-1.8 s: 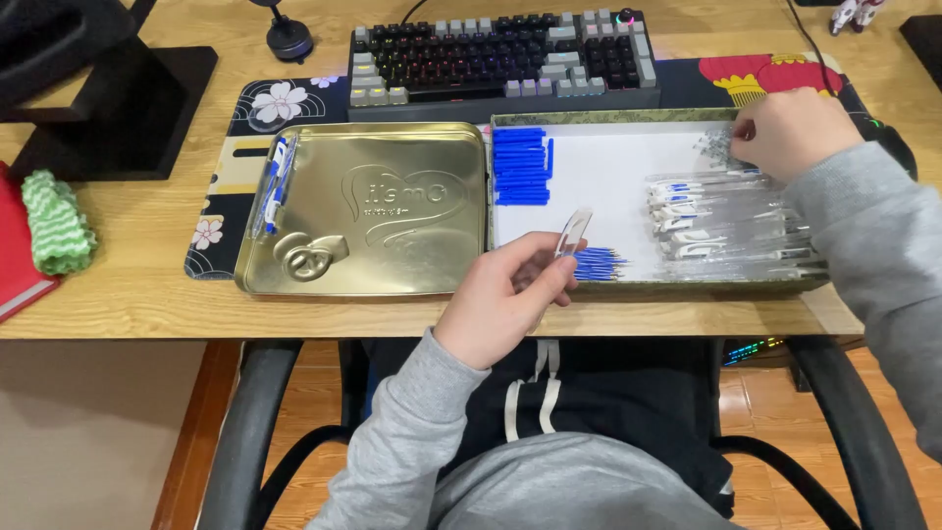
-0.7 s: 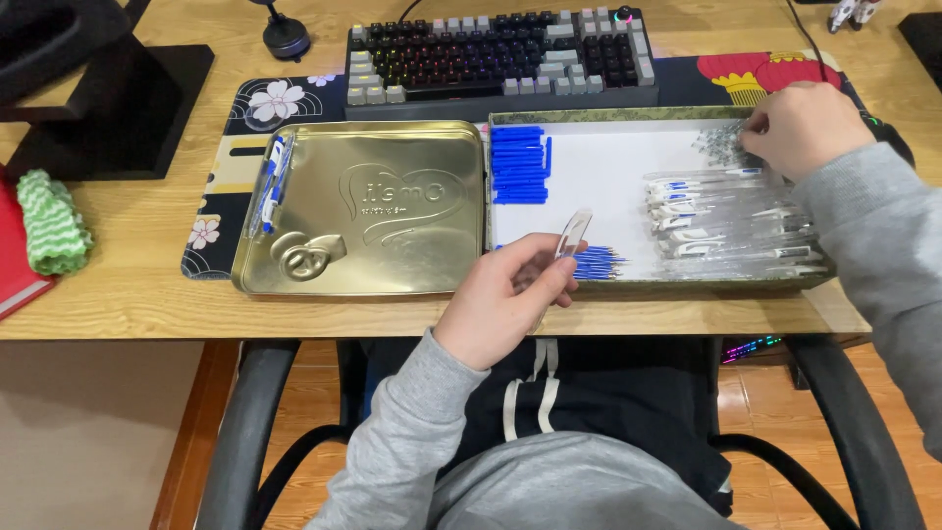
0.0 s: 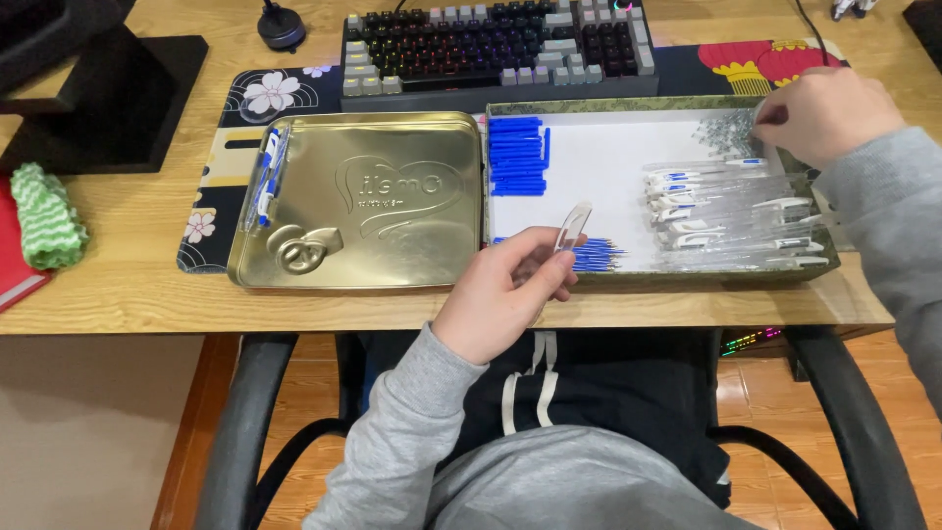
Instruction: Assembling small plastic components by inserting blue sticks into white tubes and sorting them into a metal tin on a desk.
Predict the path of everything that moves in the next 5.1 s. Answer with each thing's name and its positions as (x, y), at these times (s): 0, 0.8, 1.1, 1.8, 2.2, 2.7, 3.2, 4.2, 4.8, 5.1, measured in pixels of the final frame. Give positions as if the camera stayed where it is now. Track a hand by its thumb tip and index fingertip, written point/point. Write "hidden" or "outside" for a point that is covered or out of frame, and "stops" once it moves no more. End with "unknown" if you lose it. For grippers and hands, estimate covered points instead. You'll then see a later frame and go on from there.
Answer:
clear pen barrel with white clip: (568, 236) (535, 235) (543, 248) (547, 249) (542, 246) (524, 235) (523, 233) (509, 230) (526, 248) (544, 260)
small metal spring: (757, 122) (673, 144) (575, 213) (578, 221) (574, 217) hidden hidden hidden hidden hidden
thin blue ink refill: hidden hidden hidden hidden hidden hidden (576, 247) (577, 154) (629, 136) (638, 141)
left hand: (566, 261)/(581, 247) (553, 231)/(565, 217) (561, 245)/(576, 218) (565, 248)/(576, 220) (563, 245)/(570, 221) (539, 231)/(547, 207) (539, 230)/(545, 202) (526, 225)/(542, 199) (550, 240)/(566, 231) (578, 254)/(588, 240)
right hand: (752, 124)/(764, 130) (686, 136)/(686, 137) (582, 203)/(581, 204) (585, 218)/(578, 215) (584, 217)/(581, 217) (567, 237)/(571, 221) (576, 246)/(571, 235) (587, 180)/(563, 106) (601, 165)/(658, 38) (609, 151)/(687, 54)

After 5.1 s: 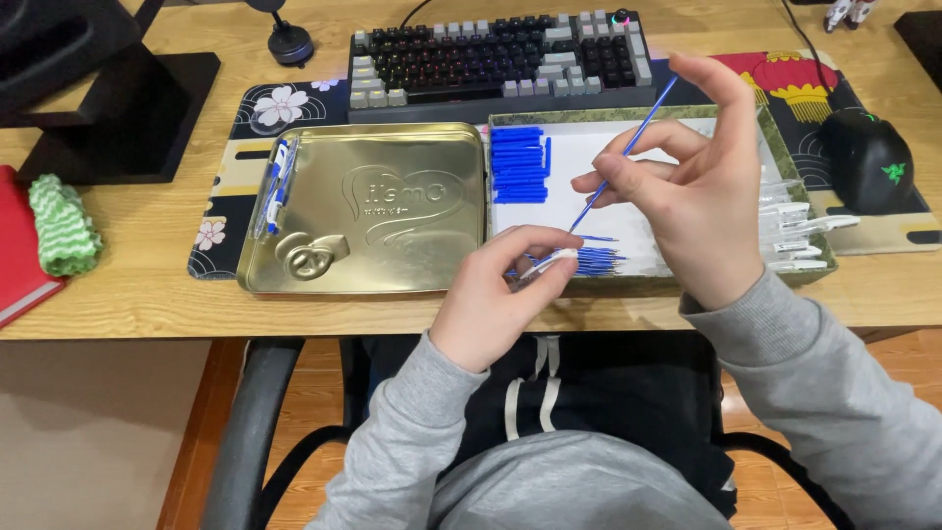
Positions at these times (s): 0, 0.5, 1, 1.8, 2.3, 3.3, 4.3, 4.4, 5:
clear pen barrel with white clip: (537, 268) (521, 251) (498, 234) (500, 236) (504, 237) (504, 242) (489, 241) stops
thin blue ink refill: (624, 153) (602, 168) hidden hidden hidden hidden hidden hidden hidden
left hand: (571, 262)/(580, 248) (550, 242)/(557, 227) (520, 226)/(507, 188) (518, 227)/(518, 200) (522, 231)/(529, 208) (523, 236)/(534, 213) (511, 221)/(521, 212) (511, 223)/(518, 210) (516, 223)/(526, 207)
right hand: (597, 162)/(669, 71) (572, 181)/(636, 115) (531, 207)/(534, 173) (511, 249)/(518, 235) (516, 239)/(512, 223) (528, 225)/(538, 207) (545, 195)/(518, 191) (539, 198)/(521, 168) (531, 223)/(539, 202)

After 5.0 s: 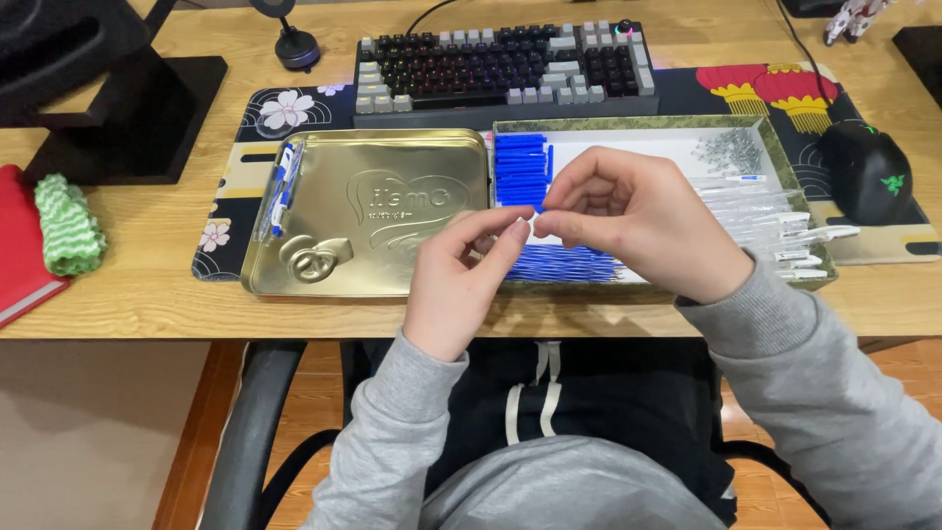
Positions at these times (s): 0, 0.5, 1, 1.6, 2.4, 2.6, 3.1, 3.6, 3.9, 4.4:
clear pen barrel with white clip: (500, 243) (514, 248) (514, 257) (506, 251) (514, 260) (520, 262) (527, 260) (531, 261) (537, 260) (527, 240)
blue plastic plunger stick: (567, 216) (577, 218) (587, 220) (554, 211) (554, 229) (560, 234) (556, 242) (559, 246) (565, 248) (544, 222)
left hand: (523, 228)/(533, 212) (540, 244)/(544, 229) (544, 249)/(548, 232) (531, 238)/(538, 232) (546, 246)/(549, 238) (549, 249)/(555, 240) (553, 255)/(556, 242) (563, 258)/(563, 239) (569, 259)/(565, 239) (551, 239)/(561, 215)
right hand: (538, 228)/(547, 207) (543, 220)/(543, 216) (541, 222)/(541, 236) (558, 212)/(552, 203) (570, 227)/(571, 222) (574, 232)/(575, 233) (573, 250)/(563, 252) (585, 257)/(567, 248) (584, 257)/(566, 250) (575, 248)/(550, 222)

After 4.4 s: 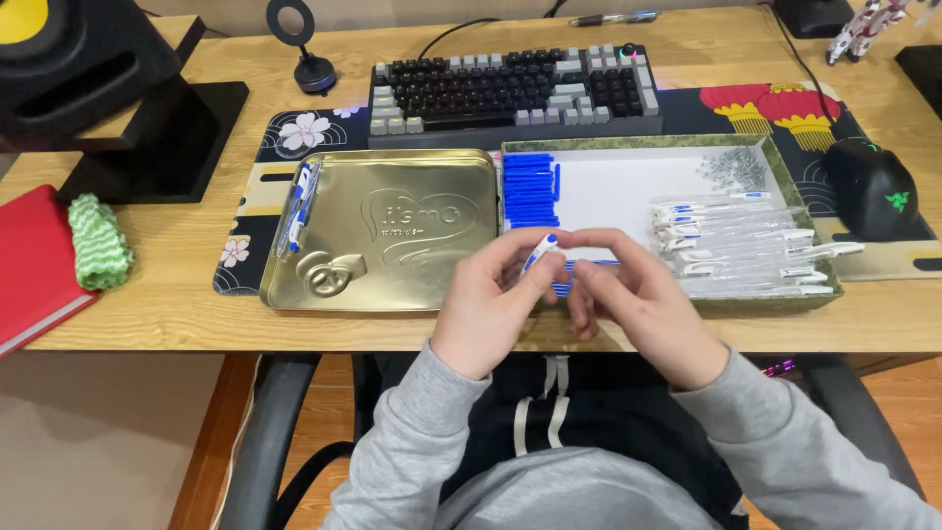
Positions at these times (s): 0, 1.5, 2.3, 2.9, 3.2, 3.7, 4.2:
clear pen barrel with white clip: (536, 258) (375, 201) (323, 190) (324, 190) (323, 188) (318, 195) (313, 201)
left hand: (559, 256)/(569, 233) (384, 212)/(384, 205) (337, 206)/(331, 193) (331, 203)/(332, 190) (333, 203)/(333, 192) (380, 204)/(372, 180) (401, 219)/(396, 194)
right hand: (582, 265)/(558, 240) (555, 338)/(537, 362) (587, 290)/(562, 307) (604, 307)/(568, 309) (626, 297)/(593, 292) (708, 234)/(705, 200) (725, 227)/(726, 210)

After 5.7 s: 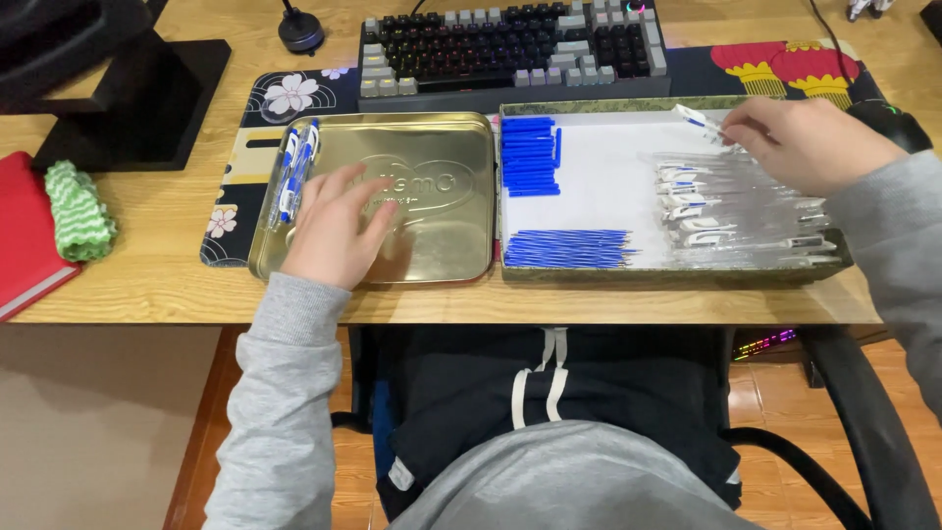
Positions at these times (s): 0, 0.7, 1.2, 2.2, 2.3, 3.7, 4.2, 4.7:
clear pen barrel with white clip: (721, 134) (560, 200) (556, 141) (508, 215) (511, 216) (524, 202) (503, 191) (500, 189)
small metal spring: hidden hidden hidden (712, 130) (732, 103) hidden hidden hidden
thin blue ink refill: hidden hidden hidden hidden hidden hidden (568, 238) (600, 194)
left hand: (391, 206)/(392, 182) (518, 188)/(540, 188) (493, 164)/(492, 159) (452, 144)/(457, 133) (460, 145)/(461, 146) (553, 196)/(553, 179) (532, 183)/(531, 168) (529, 177)/(535, 152)
right hand: (741, 129)/(725, 133) (609, 181)/(586, 183) (702, 137)/(715, 136) (722, 115)/(723, 123) (736, 98)/(742, 98) (585, 204)/(582, 201) (585, 237)/(586, 230) (594, 209)/(609, 202)

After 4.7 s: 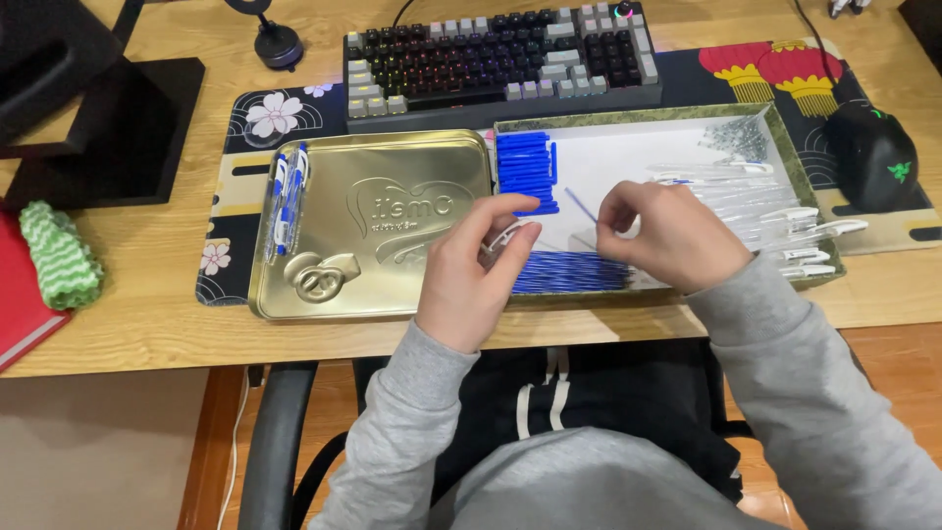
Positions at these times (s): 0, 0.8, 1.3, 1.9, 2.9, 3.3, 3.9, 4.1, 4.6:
clear pen barrel with white clip: (503, 238) (547, 278) (537, 276) (524, 280) (533, 283) (514, 282) (509, 289) (506, 285) (502, 295)
thin blue ink refill: (596, 221) (646, 260) (631, 317) (652, 239) hidden hidden hidden hidden hidden
left hand: (532, 225)/(537, 201) (580, 267)/(590, 257) (570, 271)/(578, 262) (559, 272)/(560, 268) (568, 279)/(569, 258) (550, 271)/(556, 261) (548, 279)/(554, 269) (543, 272)/(553, 265) (542, 281)/(552, 273)
right hand: (592, 237)/(605, 227) (635, 275)/(632, 187) (614, 278)/(612, 266) (712, 206)/(715, 212) (597, 248)/(588, 250) (534, 208)/(538, 159) (532, 214)/(530, 192) (528, 210)/(534, 207) (542, 221)/(547, 212)

